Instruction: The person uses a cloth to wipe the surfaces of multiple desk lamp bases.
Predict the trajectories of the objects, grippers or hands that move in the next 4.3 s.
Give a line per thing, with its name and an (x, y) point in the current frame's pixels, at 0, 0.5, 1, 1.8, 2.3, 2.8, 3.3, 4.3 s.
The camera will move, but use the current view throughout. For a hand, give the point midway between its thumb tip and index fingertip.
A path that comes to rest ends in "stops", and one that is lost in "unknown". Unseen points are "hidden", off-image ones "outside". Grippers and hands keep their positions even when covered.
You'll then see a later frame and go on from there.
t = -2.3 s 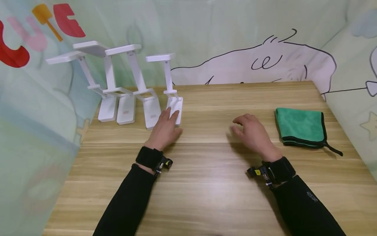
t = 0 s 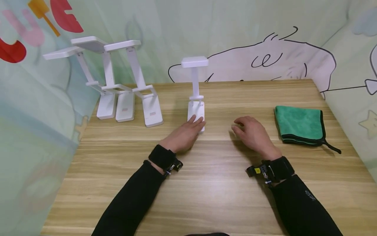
white folding desk lamp: (196, 96) (205, 100) (206, 101) (211, 105) stops
green cloth with black trim: (300, 125) (300, 125) (300, 125) (300, 125) (300, 125) (300, 125) (302, 123) (268, 122)
left hand: (205, 128) (212, 132) (208, 130) stops
right hand: (238, 125) (238, 125) (239, 125) (238, 126) (240, 124) (259, 118) (286, 118) (264, 118)

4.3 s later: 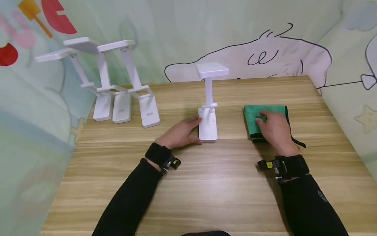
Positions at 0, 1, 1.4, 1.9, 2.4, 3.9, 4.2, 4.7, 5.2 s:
green cloth with black trim: (265, 120) (256, 120) (245, 122) (216, 123) (213, 123) (213, 122) (212, 121) (211, 121) (226, 124)
right hand: (261, 116) (261, 117) (249, 115) (219, 118) (216, 119) (216, 122) (215, 120) (216, 119) (227, 120)

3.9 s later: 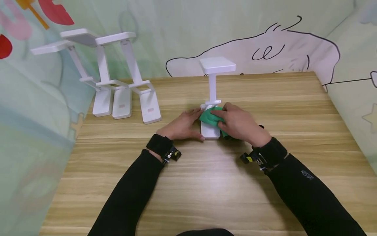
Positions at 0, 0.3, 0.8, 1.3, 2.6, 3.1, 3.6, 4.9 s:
green cloth with black trim: (216, 119) (214, 118) (214, 119) (229, 122) (219, 125) (216, 119) (232, 131) (226, 126)
right hand: (218, 119) (218, 117) (219, 117) (230, 117) (223, 126) (220, 118) (233, 128) (228, 120)

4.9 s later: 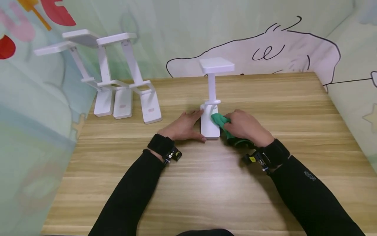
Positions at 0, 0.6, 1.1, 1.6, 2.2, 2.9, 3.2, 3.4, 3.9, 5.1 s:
green cloth with black trim: (226, 126) (226, 115) (221, 113) (226, 126) (226, 135) (224, 133) (211, 135) (211, 135) (214, 138) (220, 137)
right hand: (228, 119) (224, 106) (228, 106) (230, 123) (228, 129) (228, 134) (215, 135) (214, 136) (219, 136) (222, 135)

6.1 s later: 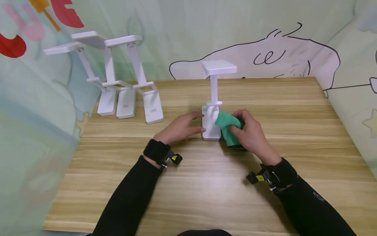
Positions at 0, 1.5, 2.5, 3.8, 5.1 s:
green cloth with black trim: (230, 128) (188, 120) (208, 118) (205, 122) (195, 104)
left hand: (208, 122) (191, 109) (209, 116) (206, 121) (199, 102)
right hand: (235, 120) (230, 119) (219, 130) stops

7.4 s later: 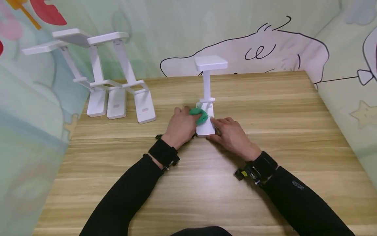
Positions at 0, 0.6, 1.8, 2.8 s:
green cloth with black trim: (197, 117) (193, 122) (193, 139) (186, 129)
left hand: (201, 118) (199, 115) (202, 133) (189, 127)

